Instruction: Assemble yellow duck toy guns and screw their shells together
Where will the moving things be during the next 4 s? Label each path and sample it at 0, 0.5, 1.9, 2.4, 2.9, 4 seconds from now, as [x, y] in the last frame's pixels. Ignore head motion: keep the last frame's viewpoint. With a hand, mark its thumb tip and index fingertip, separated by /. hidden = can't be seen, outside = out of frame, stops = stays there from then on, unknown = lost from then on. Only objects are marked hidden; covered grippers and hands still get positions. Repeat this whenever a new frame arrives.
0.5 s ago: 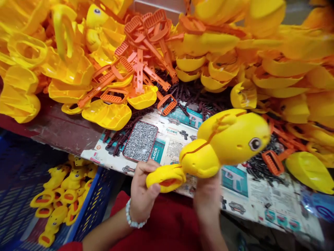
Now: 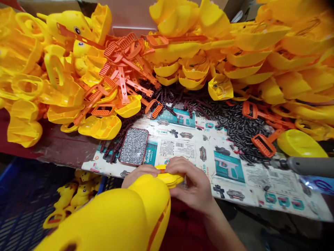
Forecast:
yellow duck shell half with orange trigger: [161, 227] [169, 172] [180, 157] [181, 157] [180, 158] [183, 183]
yellow duck cover shell half: [128, 213] [183, 197] [177, 175] [177, 175] [178, 175] [180, 166]
right hand: [169, 197]/[168, 175] [211, 151]/[215, 167] [162, 185]/[166, 163] [161, 186]/[164, 166] [159, 184]/[163, 167] [190, 169]/[184, 162]

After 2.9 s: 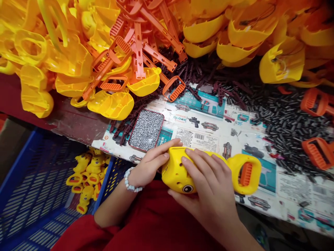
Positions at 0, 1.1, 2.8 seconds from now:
yellow duck shell half with orange trigger: [204, 153] [207, 186] [158, 117]
yellow duck cover shell half: [198, 173] [204, 165] [183, 115]
left hand: [171, 155]/[179, 141] [206, 193]/[191, 151] [142, 132]/[164, 126]
right hand: [173, 180]/[179, 161] [217, 170]/[208, 159] [203, 185]/[202, 183]

